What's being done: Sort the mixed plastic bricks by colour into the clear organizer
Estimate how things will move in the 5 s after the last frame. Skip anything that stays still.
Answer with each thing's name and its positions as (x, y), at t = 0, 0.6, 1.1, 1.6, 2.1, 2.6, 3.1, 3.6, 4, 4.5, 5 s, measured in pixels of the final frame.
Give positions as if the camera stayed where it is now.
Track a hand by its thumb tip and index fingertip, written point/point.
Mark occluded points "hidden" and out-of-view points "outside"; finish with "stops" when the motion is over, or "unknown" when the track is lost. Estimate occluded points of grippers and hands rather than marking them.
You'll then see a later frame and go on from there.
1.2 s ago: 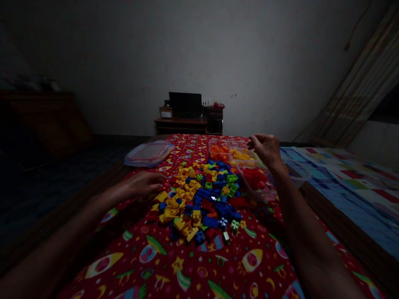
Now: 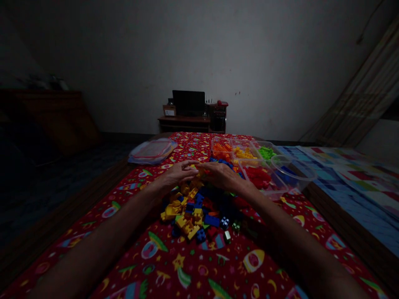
pile of mixed plastic bricks: (199, 206) (199, 206) (199, 206) (208, 198) (206, 186) (208, 190) (208, 190) (208, 184) (212, 186) (211, 190) (213, 191)
yellow brick: (194, 167) (234, 145) hidden hidden hidden hidden hidden hidden hidden hidden hidden
left hand: (201, 173)/(200, 164) (186, 172)/(185, 171) unknown
right hand: (204, 177)/(195, 167) (233, 146)/(235, 151) (211, 175)/(207, 173) (218, 297)/(196, 291) (215, 215)/(201, 212) (221, 172)/(215, 166) (266, 226)/(252, 204) (248, 204)/(236, 189) (232, 179)/(227, 174) (224, 170)/(217, 164) (236, 155)/(235, 158)

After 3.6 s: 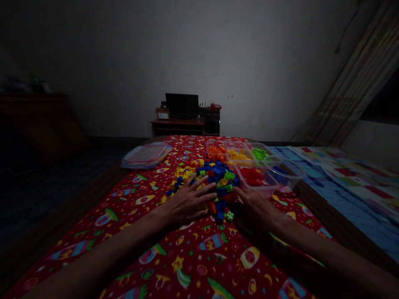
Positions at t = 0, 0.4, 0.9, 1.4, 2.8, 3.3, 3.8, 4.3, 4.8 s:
pile of mixed plastic bricks: (204, 186) (209, 187) (207, 192) stops
small blue brick: hidden hidden hidden hidden (208, 167) (272, 150) hidden hidden hidden
long blue brick: hidden hidden hidden hidden (200, 224) (200, 224) (200, 224) (196, 215) (275, 156)
left hand: (206, 212)/(217, 198) (211, 178)/(215, 169) (199, 170)/(202, 167) (199, 171)/(203, 168) (205, 171)/(205, 163) (198, 188)/(200, 185) (194, 180)/(197, 176) (197, 184)/(198, 179) (202, 182)/(202, 175)
right hand: (243, 204)/(232, 190) (227, 180)/(222, 176) (220, 172)/(213, 166) (231, 157)/(230, 160) (215, 169)/(212, 167) (269, 151)/(268, 147) (204, 212)/(206, 211) (203, 216)/(199, 211) (273, 155)/(276, 156)

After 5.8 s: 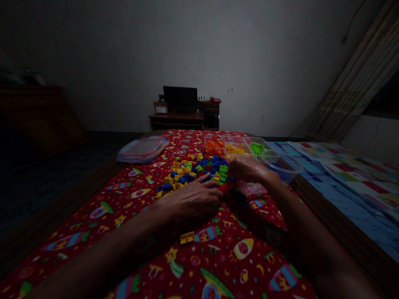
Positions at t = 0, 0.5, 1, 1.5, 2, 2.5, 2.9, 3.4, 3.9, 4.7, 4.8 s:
green brick: (224, 169) (234, 163) (255, 148) hidden hidden hidden hidden hidden hidden hidden hidden
long yellow brick: hidden (190, 208) (194, 204) (194, 204) (194, 204) (194, 204) (194, 204) (194, 204) (194, 204) (206, 170) (219, 158)
left hand: (212, 209)/(220, 208) (208, 196)/(213, 195) (199, 186)/(206, 184) (200, 179)/(203, 177) (200, 190)/(205, 191) (200, 182)/(201, 182) (203, 179)/(203, 179) (190, 170)/(192, 171) (191, 182)/(195, 181) (189, 173)/(192, 171) (188, 172)/(191, 169)
right hand: (232, 174)/(233, 178) (233, 169)/(231, 168) (252, 155)/(253, 156) (224, 171)/(227, 176) (220, 188)/(219, 186) (240, 157)/(241, 156) (211, 178)/(213, 181) (247, 155)/(248, 159) (205, 197)/(207, 197) (216, 169)/(217, 173) (227, 158)/(228, 162)

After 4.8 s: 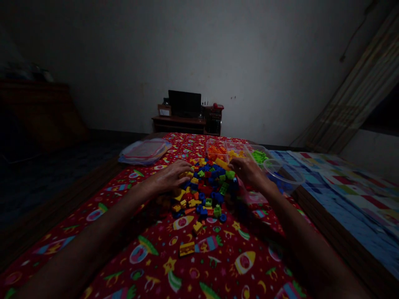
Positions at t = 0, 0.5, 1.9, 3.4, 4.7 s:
long yellow brick: (222, 164) (234, 156) hidden hidden hidden
left hand: (191, 177)/(193, 175) (213, 204)/(220, 197) (195, 165)/(198, 164) (168, 162)/(173, 159) (200, 178)/(199, 176)
right hand: (230, 165)/(230, 169) (237, 150)/(236, 156) (230, 179)/(226, 176) (234, 173)/(233, 174) (241, 149)/(238, 152)

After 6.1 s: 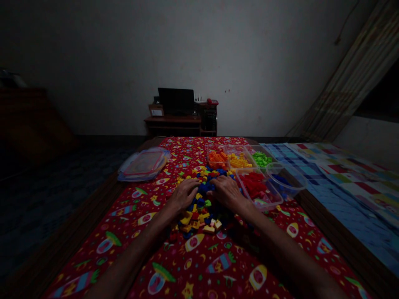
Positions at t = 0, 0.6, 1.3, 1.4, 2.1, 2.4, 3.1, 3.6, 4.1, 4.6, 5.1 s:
blue brick: (210, 187) (255, 157) hidden hidden hidden hidden hidden hidden hidden hidden hidden
blue brick: hidden hidden hidden hidden hidden hidden hidden hidden hidden (209, 190) (271, 158)
left hand: (197, 188)/(202, 184) (199, 189)/(204, 186) (198, 189)/(204, 188) (198, 189)/(204, 188) (199, 189)/(203, 190) (199, 189)/(203, 190) (198, 189)/(203, 190) (198, 189)/(201, 188) (201, 193)/(200, 194) (209, 193)/(207, 191) (204, 191)/(199, 189)
right hand: (210, 192)/(211, 187) (260, 163)/(257, 162) (220, 189)/(216, 182) (219, 190)/(215, 185) (220, 191)/(217, 187) (223, 183)/(224, 185) (278, 160)/(277, 164) (224, 193)/(222, 189) (221, 184)/(224, 190) (213, 193)/(212, 189) (269, 161)/(269, 159)

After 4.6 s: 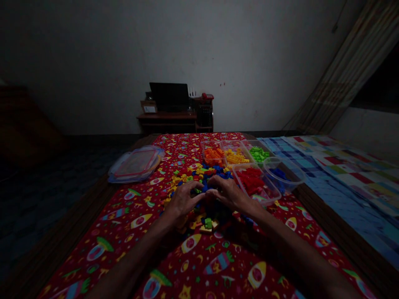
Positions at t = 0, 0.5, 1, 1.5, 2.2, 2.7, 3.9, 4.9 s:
blue brick: (205, 189) (268, 153) hidden hidden hidden hidden hidden hidden
left hand: (205, 192)/(203, 190) (200, 190)/(195, 188) (187, 182)/(187, 181) (178, 187)/(180, 182) (206, 194)/(205, 183) (188, 184)/(192, 180) (191, 189)/(195, 185) (193, 184)/(192, 187)
right hand: (209, 192)/(208, 187) (267, 156)/(266, 154) (240, 170)/(238, 172) (218, 190)/(217, 194) (214, 188)/(210, 187) (209, 190)/(203, 177) (210, 180)/(209, 183) (235, 155)/(233, 154)

